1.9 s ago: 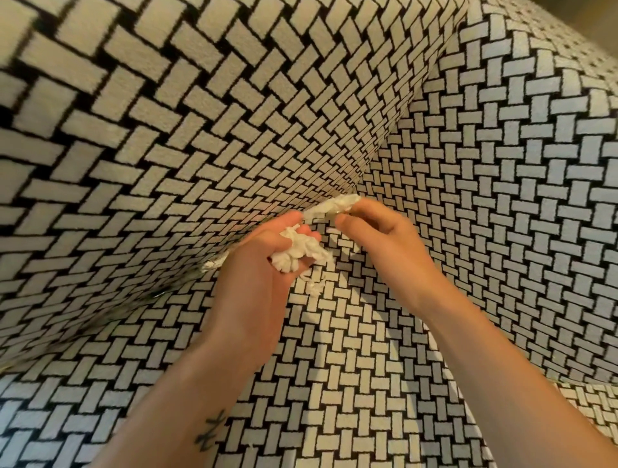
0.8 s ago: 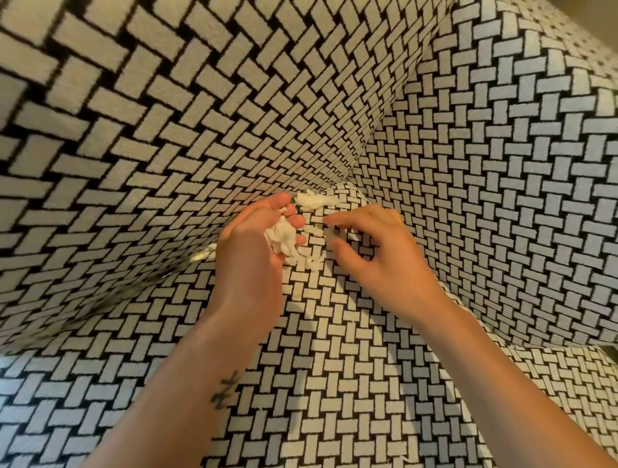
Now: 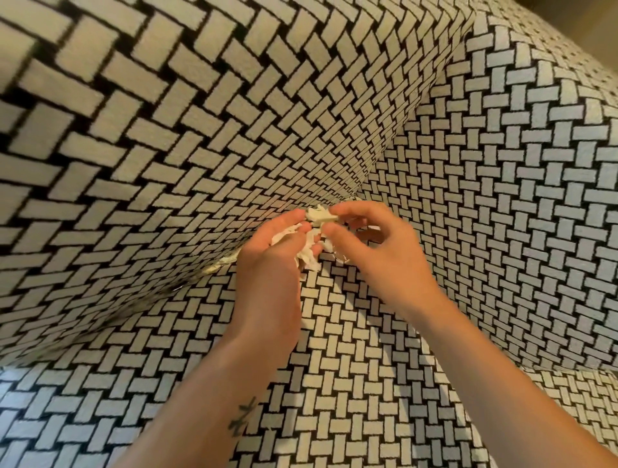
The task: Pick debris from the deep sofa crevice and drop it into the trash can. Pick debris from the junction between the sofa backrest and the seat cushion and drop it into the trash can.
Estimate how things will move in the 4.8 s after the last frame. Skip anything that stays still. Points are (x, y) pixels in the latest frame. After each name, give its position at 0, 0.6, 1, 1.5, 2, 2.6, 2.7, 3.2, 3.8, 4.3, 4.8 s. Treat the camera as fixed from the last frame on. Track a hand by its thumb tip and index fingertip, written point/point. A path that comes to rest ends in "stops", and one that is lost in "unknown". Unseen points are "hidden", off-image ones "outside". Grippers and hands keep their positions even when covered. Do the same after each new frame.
crumpled white tissue scraps: (303, 243) (341, 241) (503, 337) outside outside outside outside hidden hidden hidden hidden
left hand: (307, 237)/(314, 210) (334, 226)/(339, 212) (506, 315)/(490, 297) outside outside outside outside outside outside outside (398, 155)/(419, 224)
right hand: (328, 225)/(331, 209) (354, 234)/(349, 222) (527, 336)/(542, 338) outside outside outside outside outside outside outside (454, 287)/(433, 263)

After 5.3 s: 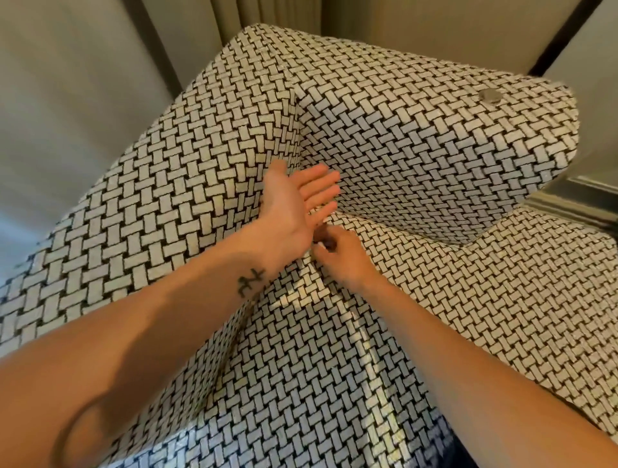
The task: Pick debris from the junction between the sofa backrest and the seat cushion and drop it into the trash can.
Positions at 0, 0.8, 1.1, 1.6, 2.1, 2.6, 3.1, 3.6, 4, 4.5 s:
silver coin: hidden hidden (384, 161) hidden hidden hidden hidden hidden hidden (485, 93)
left hand: (277, 164)/(325, 176) (294, 150)/(337, 157) (327, 127)/(366, 140) (370, 130)/(407, 144) (371, 139)/(407, 151) (371, 145)/(399, 155) (365, 147)/(390, 155) (353, 144)/(386, 156) (353, 145)/(389, 160) (353, 145)/(389, 161)
right hand: (313, 248)/(309, 242) (362, 191)/(358, 185) (390, 165)/(383, 146) (494, 79)/(491, 68) (484, 92)/(480, 93) (493, 104)/(473, 95) (483, 114)/(475, 90) (490, 100)/(468, 86) (492, 97)/(485, 100) (471, 132)/(496, 93)

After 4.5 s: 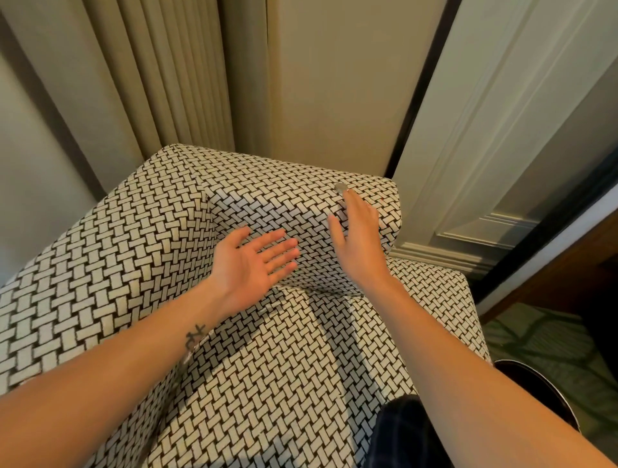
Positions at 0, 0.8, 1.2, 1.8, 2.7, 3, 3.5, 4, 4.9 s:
left hand: (250, 229)/(281, 238) (240, 300)/(277, 310) (233, 301)/(275, 313) (223, 307)/(272, 316) (230, 319)/(264, 334) (189, 349)/(230, 348) (196, 367)/(233, 361) (187, 360)/(234, 350) (187, 360)/(239, 354)
right hand: (329, 214)/(340, 189) (238, 289)/(228, 286) (223, 307)/(214, 297) (229, 305)/(212, 307) (246, 316)/(239, 303) (226, 335)/(216, 307) (244, 351)/(237, 331) (220, 331)/(219, 315) (197, 337)/(203, 326)

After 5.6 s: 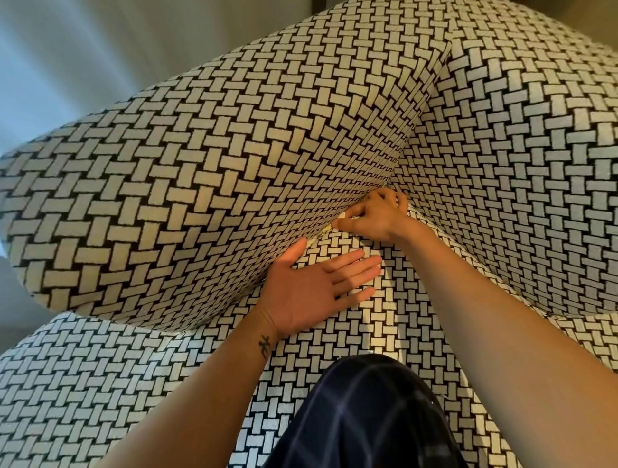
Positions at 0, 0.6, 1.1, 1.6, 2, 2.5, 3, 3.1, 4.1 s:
tissue scraps with pink and yellow wrapper: (332, 223) (339, 218) (343, 217) (350, 216) (357, 217) (361, 216) (365, 222) (365, 223) (339, 247)
left hand: (317, 242)/(362, 268) (317, 241)/(360, 267) (320, 243)/(361, 270) (319, 242)/(361, 267) (319, 242)/(362, 268) (318, 243)/(360, 268) (319, 242)/(360, 265) (318, 243)/(359, 265) (318, 244)/(354, 258)
right hand: (329, 222)/(339, 221) (324, 225)/(335, 222) (330, 220)/(334, 224) (338, 220)/(341, 224) (344, 223)/(344, 230) (348, 220)/(347, 221) (351, 225)/(348, 227) (352, 225)/(348, 229) (360, 230)/(352, 228)

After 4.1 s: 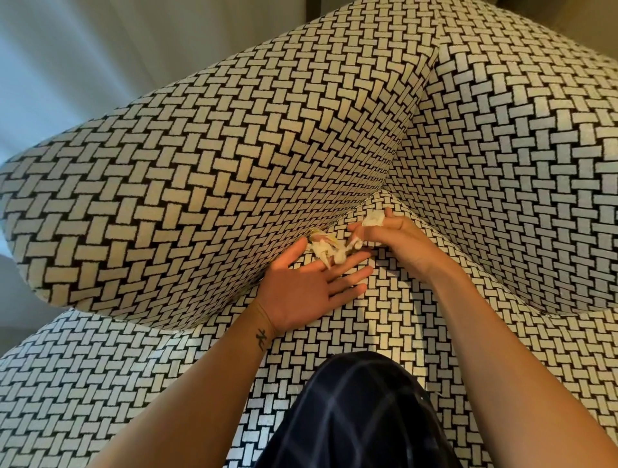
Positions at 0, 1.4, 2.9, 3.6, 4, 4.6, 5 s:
tissue scraps with pink and yellow wrapper: (333, 247) (318, 259) (321, 286) (315, 295) (316, 291) (315, 294) (330, 293)
silver coin: (312, 237) (312, 237) (312, 237) (312, 237) (314, 236) (312, 241) (331, 242)
left hand: (313, 244)/(349, 258) (319, 252)/(353, 257) (315, 290)/(332, 276) (313, 289)/(338, 285) (311, 287)/(335, 283) (319, 288)/(342, 282) (333, 285)/(351, 285)
right hand: (353, 230)/(346, 229) (331, 261)/(319, 247) (347, 244)/(336, 229) (314, 264)/(297, 246) (318, 242)/(307, 237) (315, 248)/(312, 250) (340, 243)/(335, 253)

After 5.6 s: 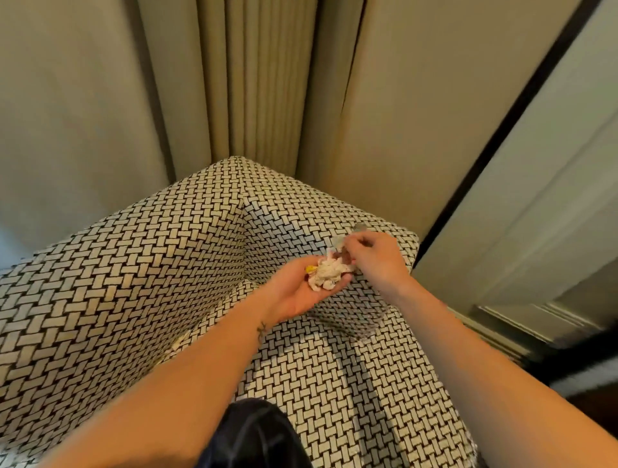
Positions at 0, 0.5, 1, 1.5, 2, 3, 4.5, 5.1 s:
tissue scraps with pink and yellow wrapper: (327, 272) (353, 263) (346, 272) (244, 326) (185, 370) (182, 375) (190, 375) (187, 378)
silver coin: (339, 241) (367, 233) stops
left hand: (325, 263)/(342, 265) (350, 257)/(366, 255) (343, 266)/(360, 261) (247, 308)/(267, 304) (182, 373)/(200, 353) (173, 358)/(203, 352) (165, 351)/(204, 355) (170, 353)/(204, 355)
right hand: (346, 237)/(340, 246) (375, 230)/(374, 243) (383, 230)/(377, 230) (252, 306)/(247, 301) (197, 333)/(192, 337) (171, 345)/(193, 335) (177, 342)/(176, 339) (192, 346)/(184, 340)

